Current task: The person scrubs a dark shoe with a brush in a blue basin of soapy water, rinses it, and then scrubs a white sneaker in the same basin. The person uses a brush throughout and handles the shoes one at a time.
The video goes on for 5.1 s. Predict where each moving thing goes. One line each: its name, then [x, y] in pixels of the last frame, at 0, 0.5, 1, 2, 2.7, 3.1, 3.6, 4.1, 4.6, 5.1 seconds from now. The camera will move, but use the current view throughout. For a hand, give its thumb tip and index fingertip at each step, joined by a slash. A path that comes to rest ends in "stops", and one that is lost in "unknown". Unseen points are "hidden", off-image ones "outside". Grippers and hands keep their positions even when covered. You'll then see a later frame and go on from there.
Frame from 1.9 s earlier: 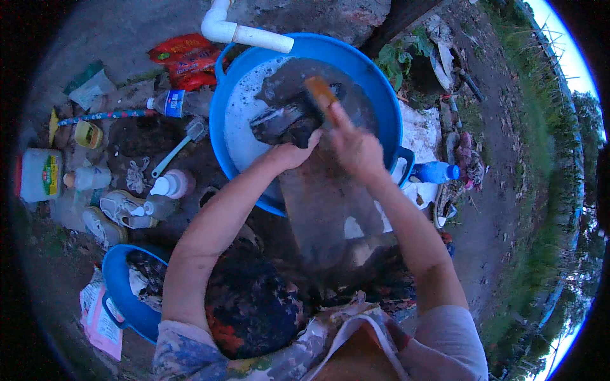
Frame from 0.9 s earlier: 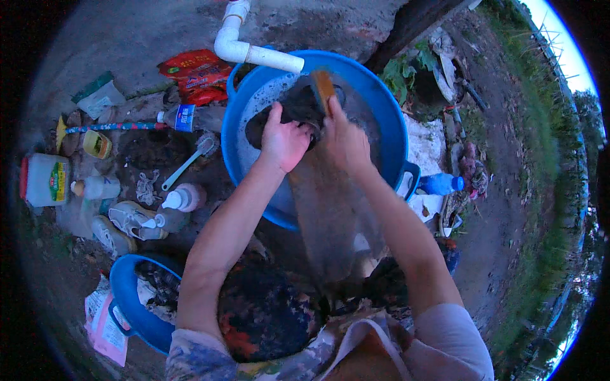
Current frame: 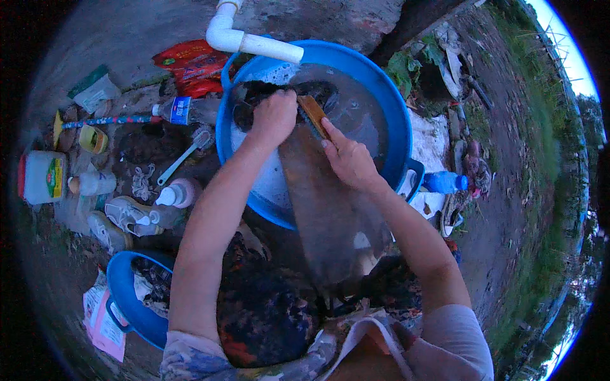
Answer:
dark shoe: [291, 98] [302, 119] [286, 128] [291, 120] [285, 124] [314, 124] [301, 130] [304, 127] [296, 115] [312, 118]
wooden scrub brush: [315, 119] [327, 93] [315, 102] [311, 133] [311, 111] [366, 128] [326, 87] [353, 112] [317, 105] [343, 116]
left hand: [301, 103]/[290, 100] [297, 112]/[292, 115] [302, 115]/[295, 113] [281, 104]/[286, 102] [296, 104]/[298, 101] [315, 96]/[319, 103] [306, 101]/[310, 112] [301, 113]/[300, 123] [295, 107]/[293, 105] [306, 105]/[311, 108]
right hand: [331, 138]/[331, 115] [334, 118]/[337, 96] [324, 131]/[324, 108] [322, 149]/[322, 124] [328, 134]/[324, 114] [376, 140]/[378, 126] [348, 117]/[340, 95] [361, 132]/[356, 120] [328, 142]/[331, 111] [358, 140]/[358, 117]

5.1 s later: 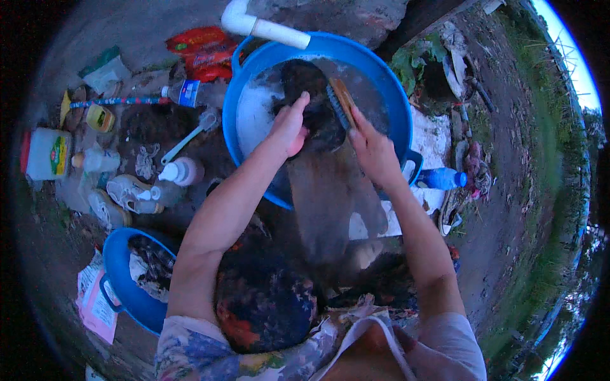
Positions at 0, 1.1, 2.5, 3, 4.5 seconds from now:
dark shoe: [313, 107] [299, 98] [308, 90] [317, 88] [326, 89]
wooden scrub brush: [342, 105] [340, 86] [366, 98] [369, 122] [355, 97]
left hand: [307, 93]/[312, 97] [317, 107]/[322, 109] [338, 101]/[344, 102] [331, 85]/[340, 88] [311, 70]/[332, 70]
right hand: [355, 128]/[357, 107] [350, 119]/[353, 95] [360, 127]/[369, 110] [361, 122]/[362, 119] [351, 109]/[359, 98]

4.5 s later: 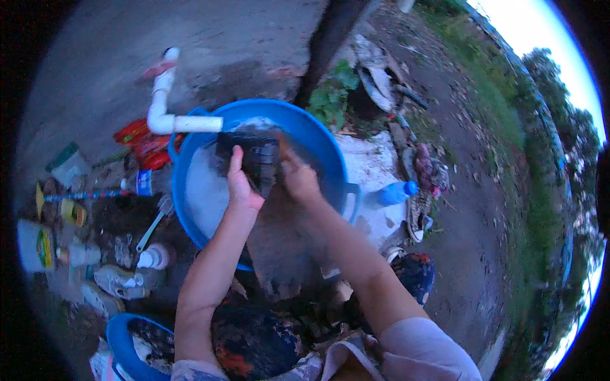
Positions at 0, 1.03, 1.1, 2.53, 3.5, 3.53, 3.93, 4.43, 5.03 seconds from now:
dark shoe: [253, 157] [251, 151] [248, 153] [243, 170] [236, 176] [238, 175] [239, 174] [243, 172] [250, 172]
wooden scrub brush: [285, 152] [288, 183] [291, 182] [291, 175] [236, 166] [252, 153] [269, 158] [258, 162] [271, 147]
left hand: [235, 144]/[254, 137] [231, 152]/[250, 140] [231, 152]/[251, 141] [233, 200]/[215, 168] [225, 207]/[207, 175] [229, 205]/[211, 173] [228, 205]/[212, 173] [239, 194]/[215, 168] [242, 192]/[218, 165]
right hand: [284, 165]/[289, 151] [294, 200]/[295, 165] [303, 212]/[308, 177] [297, 191]/[303, 174] [253, 189]/[248, 168] [265, 177]/[263, 158] [278, 178]/[281, 161] [269, 182]/[267, 160] [275, 171]/[274, 150]

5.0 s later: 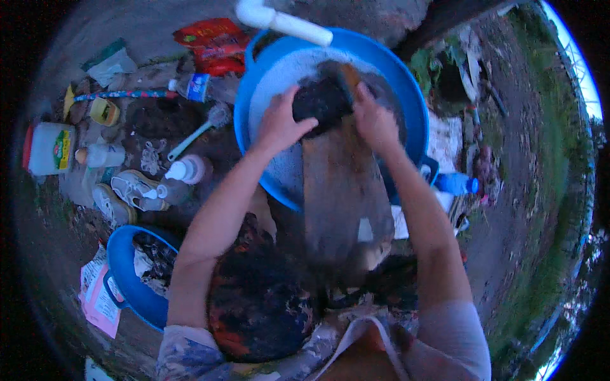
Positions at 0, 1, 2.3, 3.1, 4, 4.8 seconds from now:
dark shoe: [324, 103] [321, 113] [319, 101] [326, 90] [325, 98] [309, 121]
wooden scrub brush: [354, 84] hidden [357, 73] [380, 91] [363, 101] [388, 96]
left hand: [309, 122]/[287, 86] [320, 115]/[310, 81] [294, 93]/[314, 102] [308, 89]/[323, 95] [323, 109]/[304, 115] [307, 94]/[291, 88]
right hand: [351, 110]/[355, 88] [359, 114]/[363, 95] [360, 94]/[368, 81] [375, 110]/[382, 97] [350, 121]/[368, 99] [390, 111]/[392, 99]

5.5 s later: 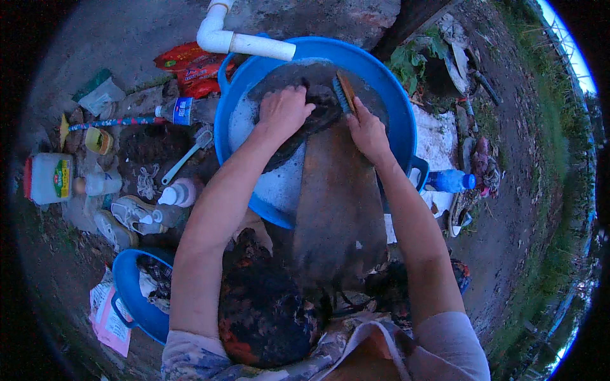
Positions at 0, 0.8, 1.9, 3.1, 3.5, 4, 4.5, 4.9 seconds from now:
dark shoe: [300, 119] [299, 121] [278, 134] [274, 109] [278, 106] [288, 107] [305, 113] [303, 138]
wooden scrub brush: [344, 95] [340, 112] [321, 100] [339, 117] [358, 119] [462, 84] [468, 163] [431, 176]
wooden board: [338, 200] [338, 200] [338, 200] [338, 200] [343, 188] [421, 201] [417, 203] [394, 198]
left hand: [304, 104]/[305, 86] [309, 93]/[305, 91] [299, 98]/[305, 99] [302, 100]/[301, 101] [287, 130]/[286, 114] [288, 147]/[286, 126] [317, 151]/[308, 137] [315, 161]/[308, 153]
right hand: [348, 117]/[357, 98] [351, 142]/[356, 119] [333, 125]/[339, 104] [331, 131]/[338, 125] [350, 147]/[364, 140] [431, 136]/[457, 116] [447, 184]/[458, 176] [413, 187]/[421, 184]

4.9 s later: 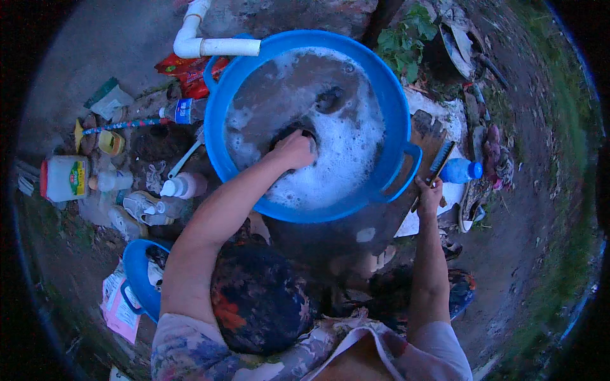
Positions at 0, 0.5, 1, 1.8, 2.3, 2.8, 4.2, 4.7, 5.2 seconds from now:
dark shoe: [300, 131] [288, 131] [328, 137] [297, 112] [318, 97] [313, 109] [315, 113] [295, 101] [315, 113]
wooden scrub brush: [437, 167] [421, 122] [364, 122] [331, 122] [345, 139] [341, 119] [335, 119] [337, 137] [342, 115]
wooden board: [400, 190] [372, 222] stops
left hand: [312, 154]/[306, 146] [315, 118]/[323, 120] [327, 136]/[315, 116] [316, 104]/[304, 97] [297, 85]/[315, 94] [289, 87]/[309, 100] [289, 87]/[311, 100] [276, 78]/[279, 83] [287, 90]/[302, 100]
right hand: [418, 179]/[427, 176] [414, 163]/[421, 141] [375, 156]/[380, 136] [329, 131]/[331, 117] [336, 129]/[335, 121] [338, 126]/[344, 122] [329, 121]/[331, 116] [348, 157]/[341, 137] [328, 127]/[331, 117]

